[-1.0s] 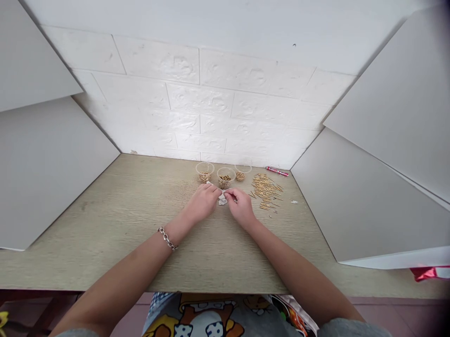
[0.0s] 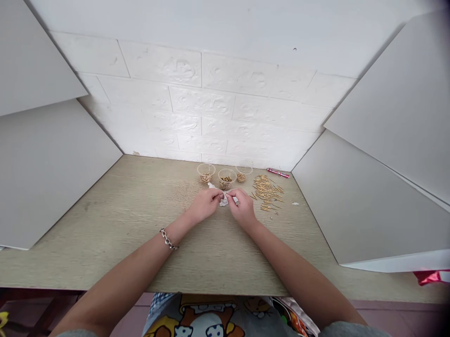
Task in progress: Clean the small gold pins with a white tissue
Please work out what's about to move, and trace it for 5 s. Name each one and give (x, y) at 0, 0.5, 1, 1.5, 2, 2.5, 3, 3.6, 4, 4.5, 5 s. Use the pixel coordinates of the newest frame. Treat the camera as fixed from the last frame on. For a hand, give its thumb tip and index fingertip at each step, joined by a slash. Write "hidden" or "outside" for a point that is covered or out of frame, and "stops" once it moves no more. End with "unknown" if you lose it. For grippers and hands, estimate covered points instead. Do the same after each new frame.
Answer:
left hand: (221, 196)/(222, 204) (221, 196)/(224, 201) (223, 196)/(225, 198) (223, 196)/(226, 198) (221, 199)/(221, 200) (220, 199)/(221, 199) (220, 198)/(223, 198) (222, 197)/(225, 196) stops

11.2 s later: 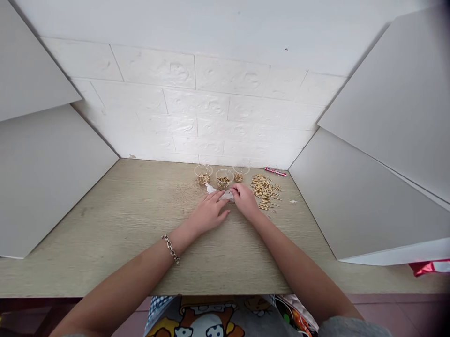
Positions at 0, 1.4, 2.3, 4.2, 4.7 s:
left hand: (229, 211)/(231, 201) (225, 209)/(229, 195) (223, 203)/(225, 207) (222, 197)/(222, 194) (222, 194)/(222, 195)
right hand: (232, 189)/(230, 192) (231, 191)/(234, 195) (228, 191)/(230, 195) (240, 171)/(240, 171) (236, 189)/(235, 190)

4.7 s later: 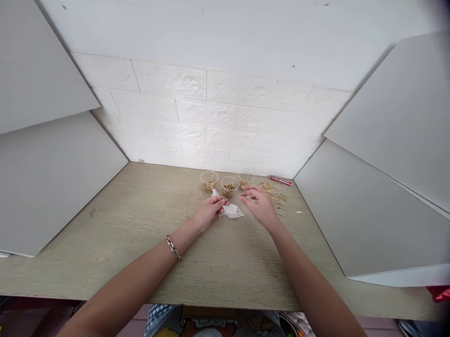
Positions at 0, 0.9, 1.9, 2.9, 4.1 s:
left hand: (228, 200)/(227, 202) (231, 203)/(230, 207) (230, 204)/(228, 209) (228, 204)/(227, 210) (228, 207)/(230, 211)
right hand: (241, 196)/(240, 197) (237, 204)/(234, 206) (235, 205)/(232, 205) (233, 206)/(230, 208) (228, 209)/(230, 210)

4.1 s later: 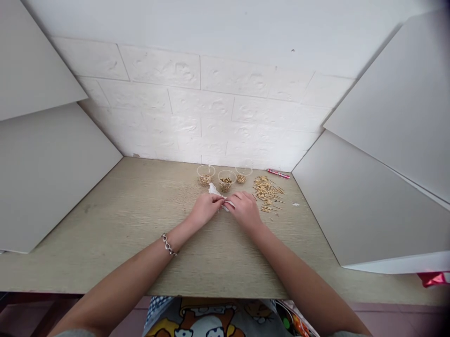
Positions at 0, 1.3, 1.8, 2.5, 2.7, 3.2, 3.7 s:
small gold pin: (226, 199) hidden hidden hidden hidden hidden (273, 186)
left hand: (225, 201)/(227, 205) (229, 217)/(230, 210) stops
right hand: (225, 203)/(227, 204) (229, 198)/(230, 203) (231, 197)/(233, 202) (232, 198)/(236, 203) (234, 195)/(238, 202) (229, 202)/(227, 206) (275, 188)/(273, 189)

